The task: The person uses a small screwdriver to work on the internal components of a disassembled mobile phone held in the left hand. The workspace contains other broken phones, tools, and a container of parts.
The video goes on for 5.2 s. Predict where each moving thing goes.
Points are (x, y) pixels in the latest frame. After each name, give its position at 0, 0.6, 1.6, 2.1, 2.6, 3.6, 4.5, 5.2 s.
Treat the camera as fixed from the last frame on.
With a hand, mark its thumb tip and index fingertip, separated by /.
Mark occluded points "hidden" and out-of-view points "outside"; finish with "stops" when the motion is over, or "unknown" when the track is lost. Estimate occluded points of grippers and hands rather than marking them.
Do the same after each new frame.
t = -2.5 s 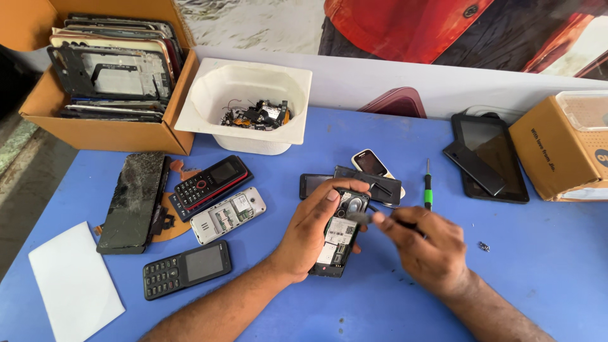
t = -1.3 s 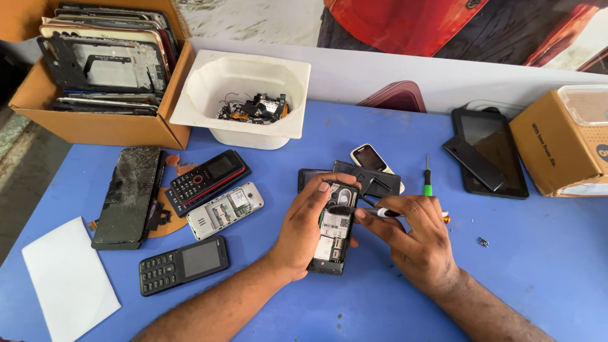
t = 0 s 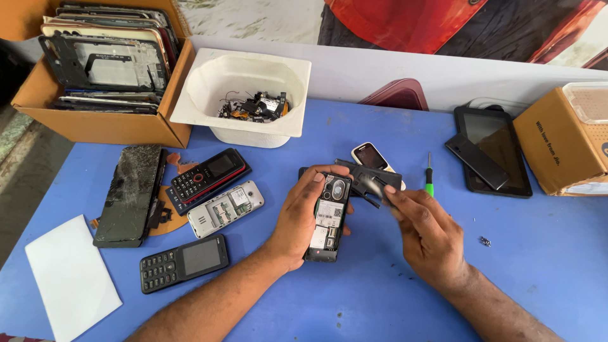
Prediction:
black phone with exposed internals: (329, 218) (345, 231) (340, 226) (344, 232) (335, 222) (336, 214) (329, 210) (325, 208)
black and white toothbrush: (401, 207) (403, 214) (411, 216) (395, 229) (376, 246) (375, 244) stops
left hand: (320, 175)/(346, 173) (341, 188)/(371, 192) (329, 176)/(373, 187) (330, 183)/(380, 197) (316, 172)/(366, 183) (328, 182)/(366, 182) (311, 179)/(356, 177) (306, 175)/(347, 172)
right hand: (394, 206)/(391, 189) (388, 212)/(394, 206) (394, 210)/(407, 199) (379, 228)/(390, 220) (360, 250)/(371, 239) (363, 249)/(369, 241) (367, 245)/(371, 238) (361, 248)/(367, 237)

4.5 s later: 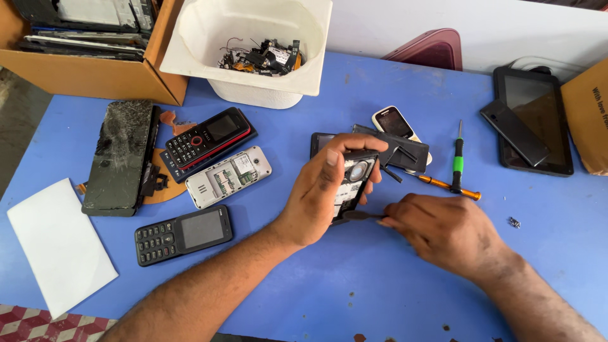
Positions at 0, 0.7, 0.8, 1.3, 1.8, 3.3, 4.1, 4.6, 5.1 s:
black and white toothbrush: (401, 221) (398, 221) (403, 218) (421, 201) (397, 220) (404, 202) (391, 210) (399, 206) (399, 207)
left hand: (332, 152)/(382, 150) (325, 146)/(371, 143) (322, 143)/(367, 141) (317, 139)/(365, 137) (314, 135)/(370, 139) (314, 132)/(365, 136) (318, 135)/(371, 140) (312, 132)/(365, 135) (329, 144)/(384, 151)
right hand: (386, 226)/(391, 219) (379, 229)/(386, 218) (385, 224)/(392, 214) (402, 204)/(417, 199) (382, 227)/(384, 211) (388, 207)/(396, 195) (371, 216)/(379, 203) (379, 209)/(391, 191) (378, 209)/(394, 202)

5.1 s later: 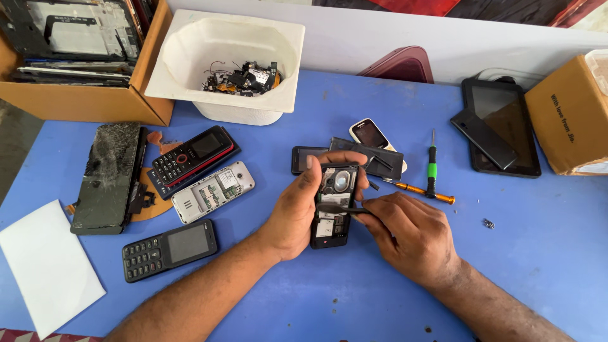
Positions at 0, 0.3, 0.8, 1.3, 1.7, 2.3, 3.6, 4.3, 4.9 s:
black phone with exposed internals: (334, 205) (333, 205) (330, 202) (331, 204) (327, 200) (327, 201) (320, 191) (318, 191) (323, 196)
black and white toothbrush: (378, 213) (376, 212) (389, 202) (376, 216) (386, 208) (386, 210) (382, 218) (383, 221) (382, 212)
left hand: (307, 156)/(361, 161) (309, 155)/(359, 160) (305, 152)/(354, 156) (310, 154)/(358, 159) (302, 150)/(350, 154) (304, 151)/(351, 154) (285, 144)/(336, 142) (284, 143)/(336, 142) (293, 146)/(345, 150)
right hand: (359, 216)/(373, 209) (360, 218)/(373, 207) (372, 205)/(384, 199) (357, 222)/(373, 217) (370, 210)/(380, 203) (370, 208)/(378, 201) (364, 219)/(374, 213) (364, 228)/(374, 219) (362, 222)/(368, 213)

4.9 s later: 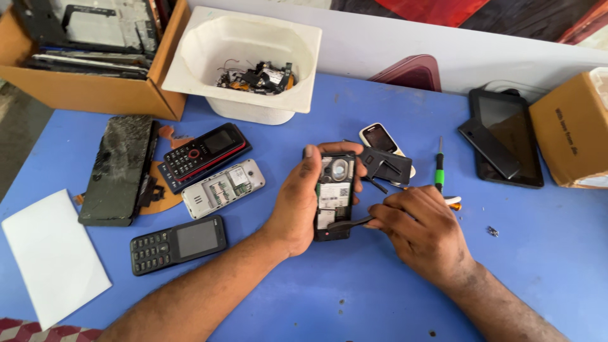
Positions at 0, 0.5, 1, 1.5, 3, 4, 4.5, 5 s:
black and white toothbrush: (391, 215) (405, 202) (387, 214) (399, 209) (405, 208) (409, 209) (396, 217) (398, 215)
left hand: (308, 144)/(357, 151) (313, 150)/(362, 156) (324, 152)/(369, 163) (324, 153)/(369, 162) (319, 149)/(361, 157) (319, 147)/(360, 156) (320, 147)/(361, 157) (316, 145)/(357, 154)
right hand: (370, 224)/(377, 215) (375, 212)/(386, 201) (367, 226)/(370, 216) (373, 219)/(382, 212) (381, 220)/(389, 207) (377, 218)/(391, 200) (368, 228)/(379, 212) (370, 221)/(383, 210)

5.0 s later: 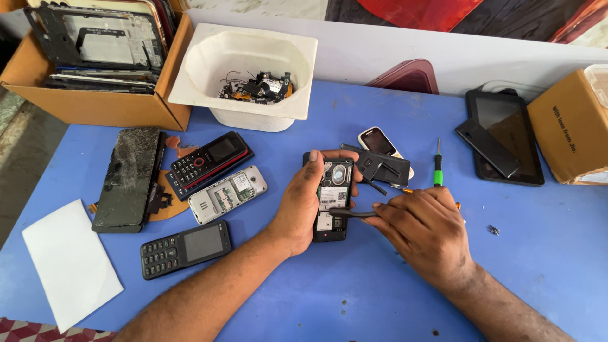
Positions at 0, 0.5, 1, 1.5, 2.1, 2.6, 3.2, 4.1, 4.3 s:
black phone with exposed internals: (333, 199) (331, 198) (331, 200) (332, 201) (333, 202) (330, 199) (329, 202) (341, 215) (341, 219)
black and white toothbrush: (395, 216) (396, 213) (393, 214) (395, 215) (396, 218) (408, 211) (387, 225) (411, 210) (409, 211)
left hand: (312, 150)/(354, 158) (309, 149)/(351, 156) (311, 151)/(353, 157) (311, 152)/(353, 158) (315, 153)/(353, 160) (310, 150)/(351, 156) (312, 151)/(353, 159) (334, 163)/(371, 177) (339, 168)/(376, 186)
right hand: (368, 223)/(380, 211) (370, 222)/(384, 209) (368, 222)/(379, 215) (366, 222)/(378, 213) (368, 220)/(374, 217) (379, 218)/(385, 211) (372, 231)/(376, 222) (389, 215)/(400, 205) (386, 215)/(399, 206)

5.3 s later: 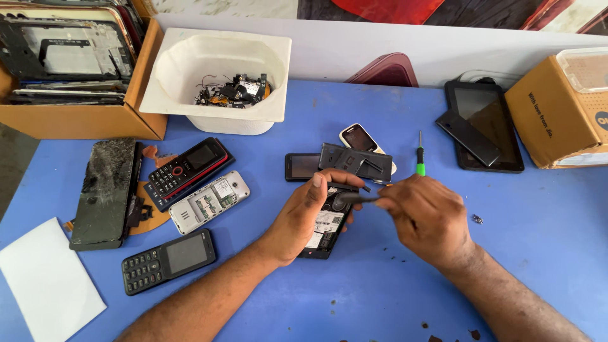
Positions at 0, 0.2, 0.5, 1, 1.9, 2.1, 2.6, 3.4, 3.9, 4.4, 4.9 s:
black phone with exposed internals: (328, 222) (329, 222) (327, 223) (326, 223) (328, 227) (327, 224) (319, 217) (317, 215) (311, 207) (311, 207) (298, 198)
black and white toothbrush: (394, 199) (384, 213) (384, 209) (389, 203) (390, 196) (387, 197) (392, 202) (397, 200) (373, 224) (384, 213) (367, 227)
left hand: (317, 172)/(359, 189) (317, 174)/(360, 188) (316, 174)/(360, 190) (316, 176)/(358, 188) (315, 191)/(362, 190) (312, 187)/(358, 188) (293, 167)/(342, 174) (303, 161)/(339, 172) (290, 152)/(329, 161) (280, 154)/(333, 157) (251, 147)/(304, 144)
right hand: (375, 200)/(386, 193) (366, 211)/(377, 208) (370, 207)/(381, 203) (374, 203)/(384, 196) (376, 190)/(385, 191) (374, 191)/(383, 194) (374, 195)/(384, 196) (372, 207)/(382, 200) (352, 238)/(359, 229) (359, 224)/(365, 213) (342, 237)/(348, 226)

